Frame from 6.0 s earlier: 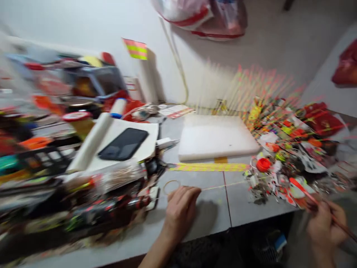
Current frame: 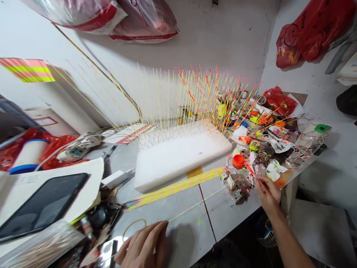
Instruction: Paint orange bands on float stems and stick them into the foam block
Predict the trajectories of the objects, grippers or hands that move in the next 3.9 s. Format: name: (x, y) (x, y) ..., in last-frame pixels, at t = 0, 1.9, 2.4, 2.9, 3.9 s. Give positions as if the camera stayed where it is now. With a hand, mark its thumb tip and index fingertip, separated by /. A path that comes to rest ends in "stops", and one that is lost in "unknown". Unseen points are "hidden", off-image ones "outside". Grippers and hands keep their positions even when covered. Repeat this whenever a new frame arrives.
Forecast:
orange paintbrush: (262, 183) (287, 220) (258, 224) (243, 217) (241, 212)
right hand: (256, 180)/(255, 178) (283, 212)/(277, 207) (251, 215)/(249, 213) (237, 207)/(236, 208) (237, 205)/(235, 204)

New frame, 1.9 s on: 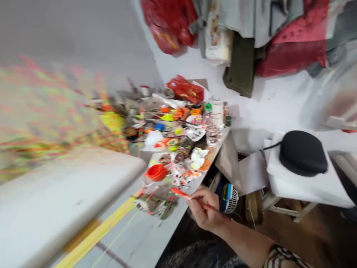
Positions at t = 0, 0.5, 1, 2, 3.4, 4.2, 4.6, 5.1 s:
orange paintbrush: (200, 203) (181, 227) (166, 233) (165, 229) (154, 250) (149, 260) (144, 267) (143, 265)
right hand: (193, 201)/(191, 198) (173, 224)/(168, 226) (159, 229)/(153, 234) (159, 226)/(154, 229) (148, 242)/(139, 249) (144, 255)/(136, 262) (138, 261)/outside (139, 260)/(129, 267)

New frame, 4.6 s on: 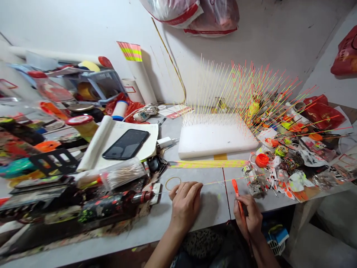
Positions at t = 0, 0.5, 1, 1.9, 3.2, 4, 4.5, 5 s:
orange paintbrush: (242, 211) (241, 208) (250, 207) (236, 211) (235, 212) (240, 209) (242, 207) (244, 211)
right hand: (239, 202)/(237, 200) (240, 202)/(237, 200) (248, 202)/(245, 199) (236, 207)/(233, 206) (234, 208)/(231, 206) (237, 205)/(235, 202) (239, 205)/(238, 201) (241, 208)/(238, 205)

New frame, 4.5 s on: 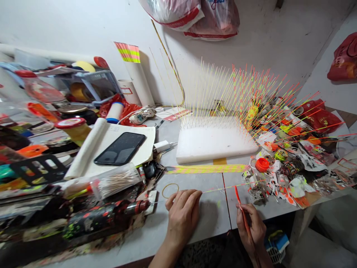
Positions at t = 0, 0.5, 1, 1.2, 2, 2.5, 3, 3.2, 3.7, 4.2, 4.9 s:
orange paintbrush: (244, 216) (246, 219) (248, 220) (245, 219) (237, 223) (233, 221) (233, 220) (234, 222) (233, 220) (226, 228) (221, 222)
thin yellow float stem: (215, 190) (215, 190) (215, 190) (215, 190) (215, 191) (212, 191) (213, 192) (213, 191) (213, 192) (204, 192) (200, 195)
left hand: (196, 196)/(202, 194) (195, 196)/(202, 194) (196, 195)/(202, 194) (196, 195)/(202, 194) (195, 196)/(201, 195) (195, 196)/(201, 195) (195, 196)/(202, 195) (195, 197)/(202, 196) (195, 197)/(201, 196) (184, 199)/(191, 198) (180, 201)/(187, 200)
right hand: (241, 213)/(239, 209) (243, 216)/(240, 214) (245, 214)/(243, 212) (241, 213)/(239, 211) (234, 218)/(231, 217) (232, 215)/(228, 214) (231, 213)/(228, 212) (231, 217)/(228, 215) (231, 213)/(228, 211) (225, 223)/(221, 220) (220, 217)/(216, 214)

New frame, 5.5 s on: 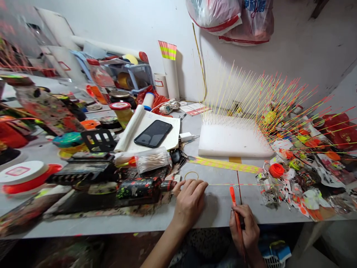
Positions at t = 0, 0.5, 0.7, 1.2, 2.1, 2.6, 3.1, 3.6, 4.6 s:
orange paintbrush: (237, 217) (229, 218) (228, 218) (231, 217) (231, 217) (293, 202) (289, 162) (295, 166) (218, 227)
right hand: (235, 214)/(233, 210) (227, 212)/(224, 207) (226, 211)/(223, 206) (227, 212)/(225, 208) (228, 211)/(225, 207) (282, 198)/(279, 195) (280, 160)/(282, 168) (289, 164)/(286, 167) (216, 221)/(213, 220)

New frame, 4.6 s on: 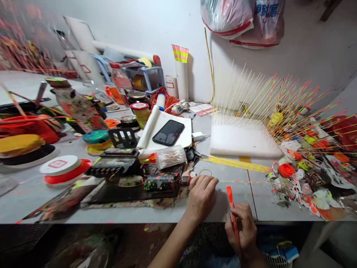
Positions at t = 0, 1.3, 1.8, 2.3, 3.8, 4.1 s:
orange paintbrush: (234, 219) (231, 212) (232, 213) (232, 214) (216, 219) (213, 217)
thin yellow float stem: (229, 182) (229, 182) (229, 182) (229, 182) (220, 182) (218, 181)
left hand: (214, 183)/(219, 183) (214, 184)/(219, 184) (214, 183)/(219, 184) (213, 184)/(219, 184) (202, 184)/(209, 183) (200, 184)/(207, 182)
right hand: (232, 214)/(230, 212) (230, 208)/(228, 204) (230, 207)/(228, 204) (230, 211)/(228, 206) (215, 215)/(211, 211) (213, 213)/(209, 210)

